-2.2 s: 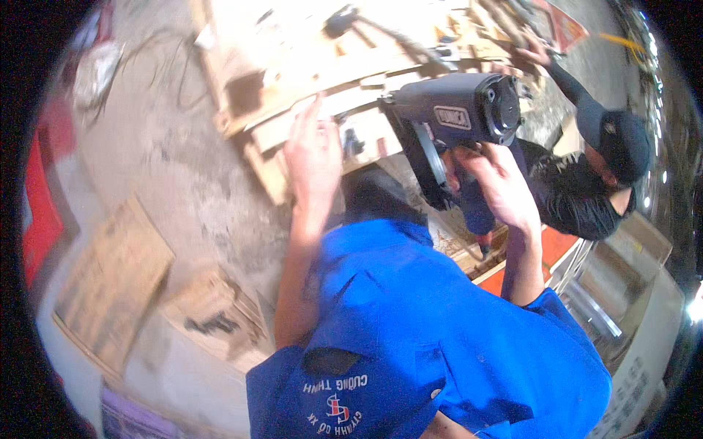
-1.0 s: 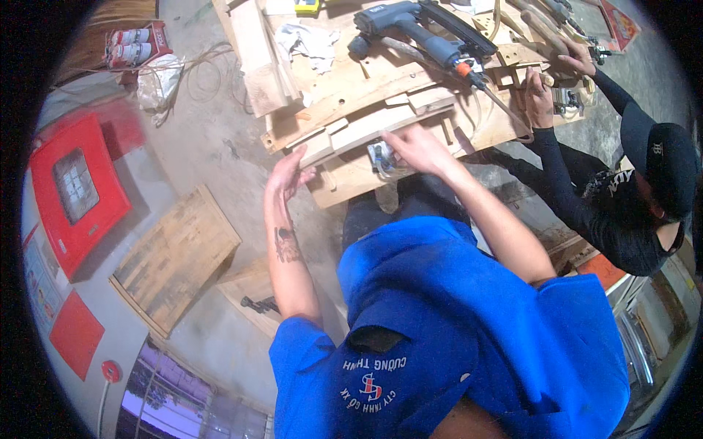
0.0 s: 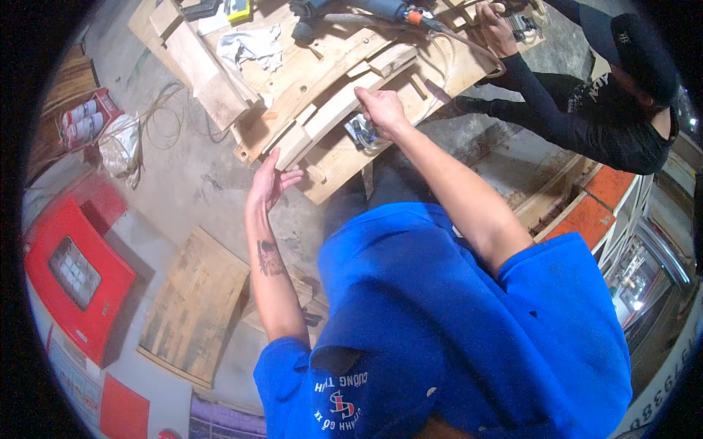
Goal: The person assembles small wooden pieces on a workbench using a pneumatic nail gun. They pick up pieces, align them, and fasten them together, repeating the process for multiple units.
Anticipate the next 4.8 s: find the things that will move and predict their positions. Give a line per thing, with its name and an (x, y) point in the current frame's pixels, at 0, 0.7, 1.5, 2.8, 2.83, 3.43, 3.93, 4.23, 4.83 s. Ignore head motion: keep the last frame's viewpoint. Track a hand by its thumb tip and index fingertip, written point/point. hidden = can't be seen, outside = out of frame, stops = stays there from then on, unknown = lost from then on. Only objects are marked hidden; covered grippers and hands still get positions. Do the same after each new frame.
curved wooden rail with end blocks: (338, 108) (355, 130) (199, 36) (182, 77) (186, 74) (194, 67) (141, 172) (213, 324) (324, 374)
stack of curved wooden rails: (203, 68) (203, 68) (203, 68) (210, 80) (214, 78) (211, 63) (164, 180) (227, 312) (314, 372)
left hand: (276, 145)/(288, 152) (292, 186)/(294, 188) (240, 74)/(176, 50) (158, 81)/(184, 67) (160, 82)/(187, 67) (173, 81)/(205, 55) (153, 244)/(147, 200) (239, 359)/(222, 329) (331, 374)/(324, 362)
right hand: (354, 92)/(361, 109) (371, 103)/(377, 125) (212, 31)/(216, 50) (187, 49)/(196, 44) (190, 46)/(199, 44) (202, 55)/(211, 52) (195, 124)/(200, 109) (234, 283)/(231, 261) (324, 372)/(314, 369)

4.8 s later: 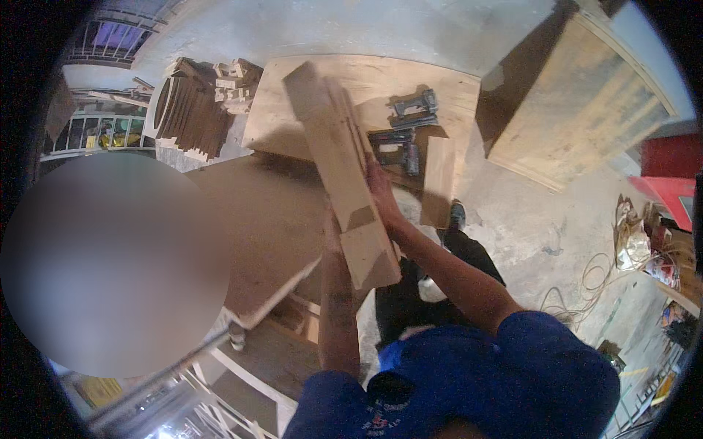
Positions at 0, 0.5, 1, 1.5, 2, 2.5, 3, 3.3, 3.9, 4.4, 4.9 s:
curved wooden rail with end blocks: (338, 170) (299, 145) (315, 144) (314, 132) (313, 132) (313, 132) (313, 132) (313, 132) hidden hidden hidden
stack of curved wooden rails: (358, 154) (310, 134) (325, 135) (324, 128) (326, 136) (326, 136) (326, 136) (326, 136) hidden hidden hidden
plain curved wooden rail: (435, 181) (435, 181) (435, 181) (435, 181) (435, 181) (435, 162) (472, 247) (542, 384) outside outside (487, 430)
left hand: (333, 200)/(355, 193) (293, 163)/(303, 163) (324, 156)/(321, 149) (312, 137)/(313, 133) (333, 150)/(324, 145) (438, 184)/(429, 182) (464, 248)/(476, 253) (514, 392)/(519, 378) outside/(527, 428) (506, 421)/(511, 412) (507, 412)/(515, 403)
right hand: (348, 188)/(362, 157) (298, 146)/(315, 132) (318, 139)/(325, 138) (326, 136)/(326, 141) (393, 177)/(399, 172) (437, 213)/(455, 206) (504, 284)/(506, 272) (516, 414)/(525, 394) outside outside (475, 437)/(475, 433)

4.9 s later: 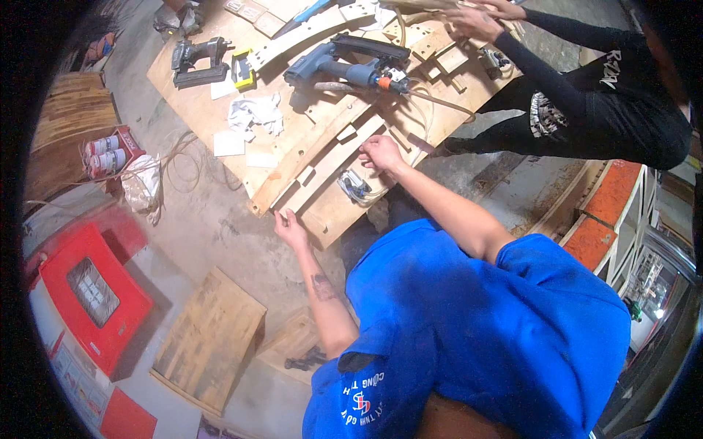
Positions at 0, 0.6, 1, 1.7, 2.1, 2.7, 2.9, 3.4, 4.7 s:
small wooden block with glue: hidden hidden hidden (282, 11) (282, 11) (282, 11) (282, 11) (279, 10) (307, 151)
small wooden block with glue: hidden hidden hidden (267, 25) (267, 25) (267, 25) (267, 25) (262, 24) (309, 139)
left hand: (289, 206)/(277, 205) (294, 199)/(285, 206) (290, 218)/(277, 218) (343, 231)/(323, 226) (340, 235)/(322, 228) (313, 206)/(301, 198) (323, 215)/(314, 205) (374, 281)/(363, 281) (332, 157)/(289, 122)
right hand: (360, 142)/(359, 148) (365, 126)/(367, 137) (348, 132)/(343, 124) outside (328, 28)/(324, 21) (385, 34)/(385, 12) (332, 22)/outside (265, 33)/(269, 10) (353, 173)/(348, 120)

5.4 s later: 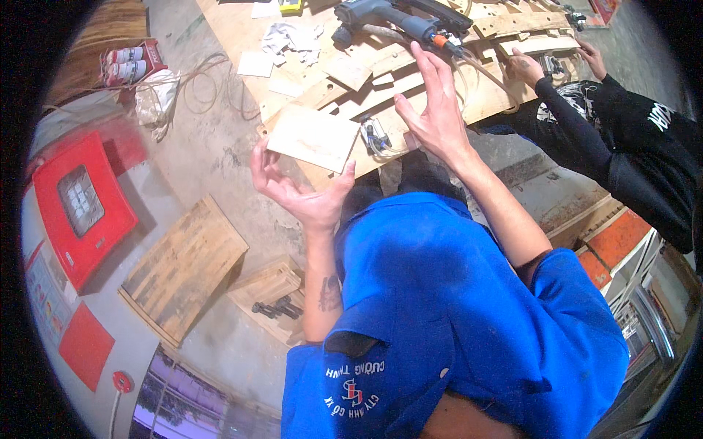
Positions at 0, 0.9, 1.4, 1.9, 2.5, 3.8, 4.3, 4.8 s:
small wooden block with glue: (313, 137) (291, 155) (312, 136) (311, 132) (308, 151) (412, 82) stops
left hand: (352, 161)/(255, 147) (332, 156)/(279, 177) (338, 134)/(306, 147) (336, 129)/(304, 138) (291, 161)/(305, 154) (363, 155)/(363, 131) (394, 126)/(399, 113) (398, 120)/(400, 107)
right hand: (398, 99)/(414, 45) (417, 93)/(413, 49) (442, 94)/(426, 61) (424, 41)/(406, 11) (424, 55)/(413, 23) (392, 96)/(417, 77) (391, 100)/(406, 78) (397, 106)/(409, 79)

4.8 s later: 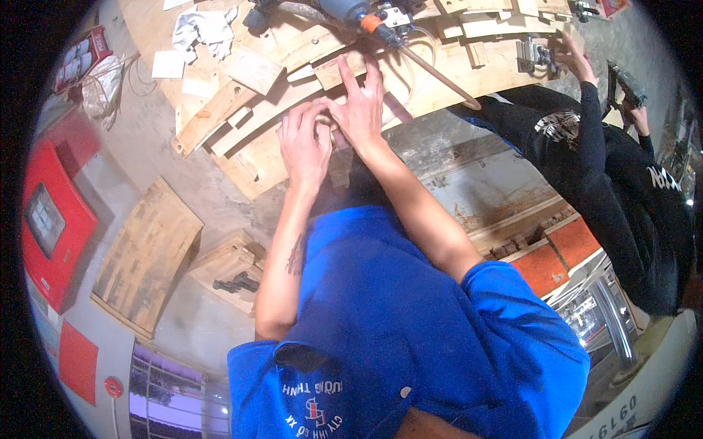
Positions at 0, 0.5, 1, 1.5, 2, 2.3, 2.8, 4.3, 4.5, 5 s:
large blue-grey pneumatic nail gun: (343, 11) outside outside (470, 37) (503, 27) (476, 27) (401, 68) (402, 73) (396, 71) (399, 82)
small wooden block with glue: (339, 70) (335, 67) (338, 70) (334, 73) (337, 71) (335, 70) (322, 78) stops
left hand: (320, 121)/(323, 105) (345, 89)/(345, 71) (347, 89)/(347, 80) (346, 89)/(345, 86) (345, 90)/(345, 88) (346, 88)/(345, 86) (344, 85)/(339, 84) (359, 120)/(351, 99) (352, 127)/(350, 112) (375, 141)/(323, 100)
right hand: (323, 100)/(339, 66) outside outside (448, 83)/(454, 61) (471, 66)/(487, 70) (458, 83)/(471, 76) (385, 110)/(388, 83) (390, 119)/(401, 95) (385, 115)/(390, 88) (388, 127)/(391, 114)

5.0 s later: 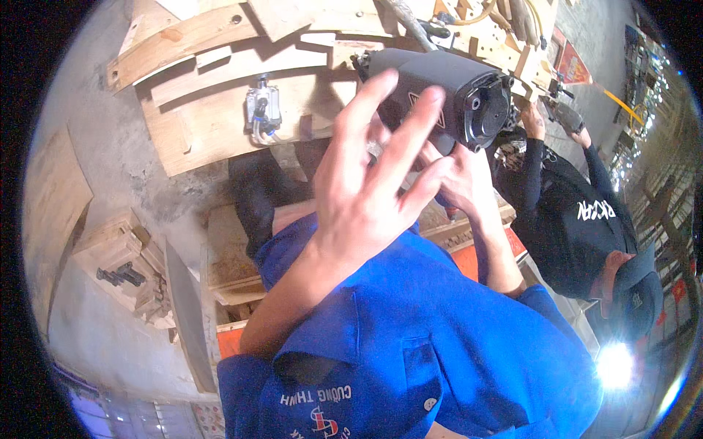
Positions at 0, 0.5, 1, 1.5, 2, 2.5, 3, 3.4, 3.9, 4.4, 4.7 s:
large blue-grey pneumatic nail gun: (434, 99) (440, 92) (437, 89) (434, 97) (412, 122) (396, 127) (375, 130) (302, 105) (209, 67) (244, 55) (242, 52)
small wooden block with glue: (281, 16) (281, 16) (281, 16) (281, 16) (257, 2) (178, 74) (180, 71) (185, 70) (184, 72) (197, 67) (194, 66)
left hand: (436, 156)/(436, 94) (439, 138)/(436, 64) (439, 134)/(436, 59) (297, 33)/outside (266, 39)/outside (214, 83)/(145, 89) (222, 77)/(165, 67) (201, 87)/(183, 60) (188, 87)/(179, 61) (191, 92)/(185, 61) (194, 87)/(182, 59)
right hand: (414, 139)/(418, 127) (418, 135)/(417, 121) (419, 131)/(421, 111) (425, 125)/(427, 114) (399, 162)/(400, 144) (380, 163)/(387, 152) (357, 177)/(363, 147) (281, 164)/(294, 129) (207, 121)/(238, 91) (221, 107)/(249, 79) (218, 106)/(250, 109)

